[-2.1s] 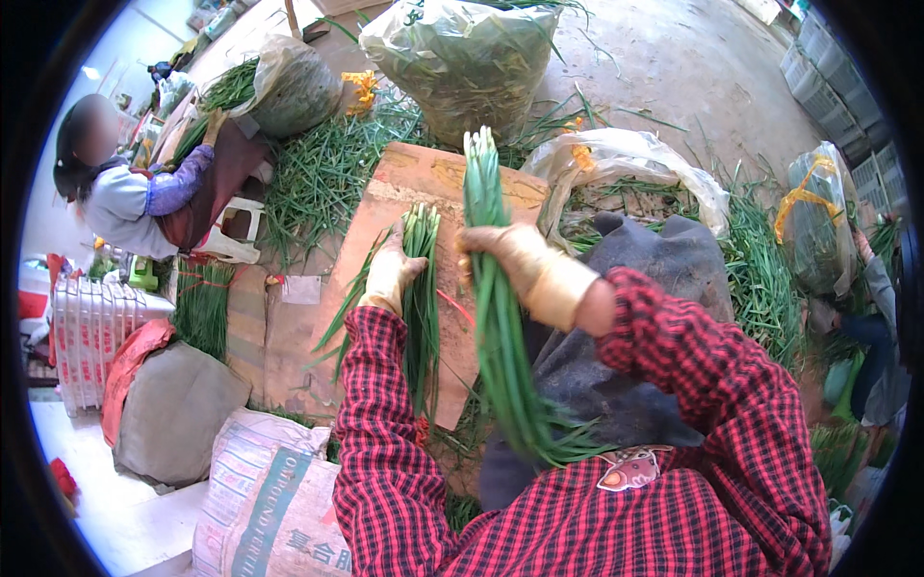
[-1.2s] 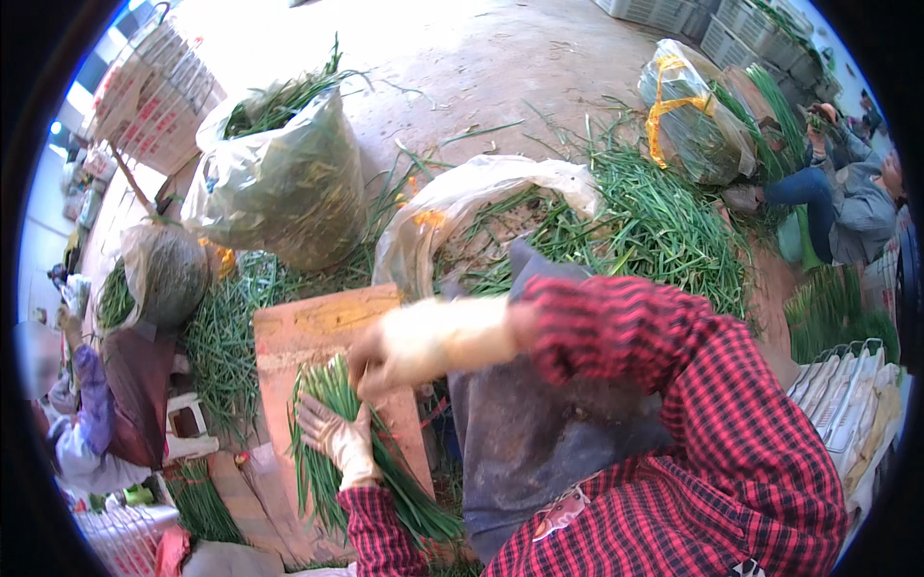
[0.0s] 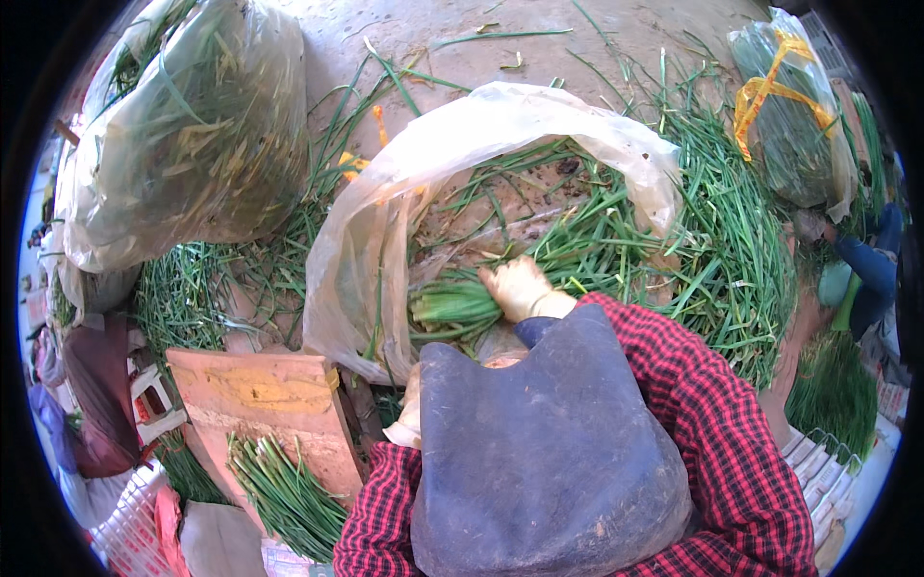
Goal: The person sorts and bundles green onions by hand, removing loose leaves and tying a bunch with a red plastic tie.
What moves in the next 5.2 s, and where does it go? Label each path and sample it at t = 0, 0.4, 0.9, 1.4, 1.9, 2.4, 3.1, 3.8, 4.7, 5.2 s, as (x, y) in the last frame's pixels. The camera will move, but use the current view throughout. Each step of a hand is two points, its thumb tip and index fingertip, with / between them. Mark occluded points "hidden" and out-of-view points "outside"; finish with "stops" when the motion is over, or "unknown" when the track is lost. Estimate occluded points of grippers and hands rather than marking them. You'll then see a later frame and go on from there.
bunch of untrimmed green onions: (484, 296) (534, 187) (495, 280) hidden hidden (617, 570) outside outside outside outside
left hand: (463, 380)/(461, 386) (450, 370)/(448, 373) (497, 311)/(460, 270) (542, 301)/(316, 3) unknown
right hand: (501, 286)/(492, 274) (524, 213)/(522, 179) (499, 311)/(490, 250) (501, 168)/(498, 12) unknown

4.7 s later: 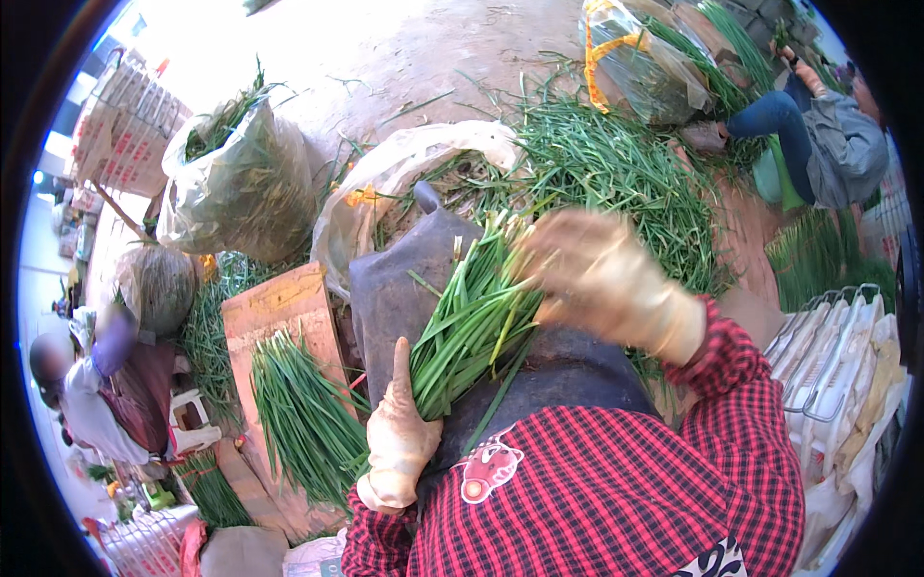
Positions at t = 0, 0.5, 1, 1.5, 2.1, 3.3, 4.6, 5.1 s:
bunch of untrimmed green onions: (465, 332) (491, 323) (490, 330) (511, 324) (507, 327) (499, 331) (494, 323) (489, 324)
left hand: (432, 413)/(395, 341) (438, 412)/(413, 343) (431, 411)/(435, 352) (438, 404)/(459, 352) (433, 407)/(453, 356) (424, 401)/(440, 351) (470, 427)/(467, 396) (463, 373)/(460, 341)
right hand: (549, 290)/(532, 253) (632, 165)/(630, 161) (517, 261)/(520, 250) (613, 168)/(625, 161) (525, 235)/(510, 219) (496, 243)/(499, 231) (486, 225)/(502, 241) (566, 161)/(555, 194)

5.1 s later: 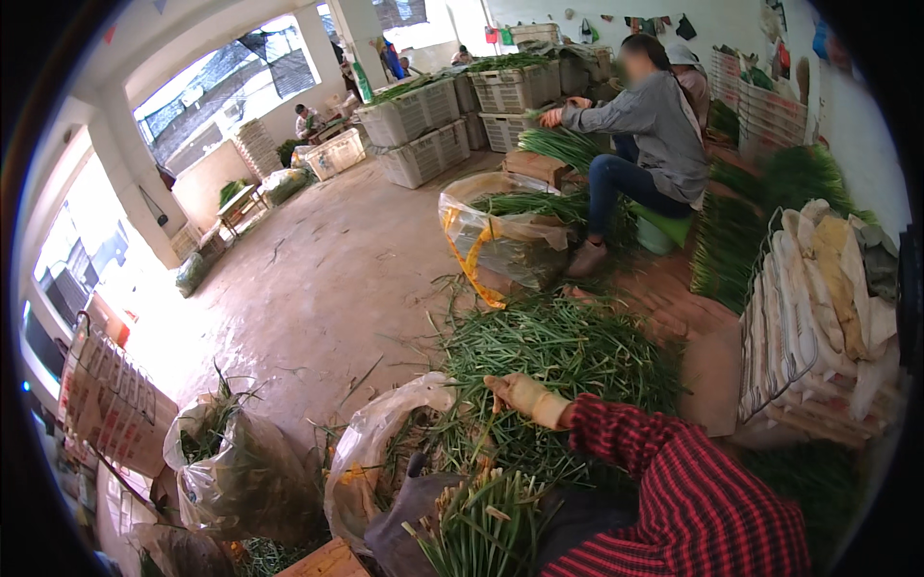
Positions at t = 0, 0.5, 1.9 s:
left hand: (482, 576)/(470, 557) outside/(469, 565) outside
right hand: (475, 391)/(484, 417) (460, 442)/(463, 445) (500, 416)/(473, 409)

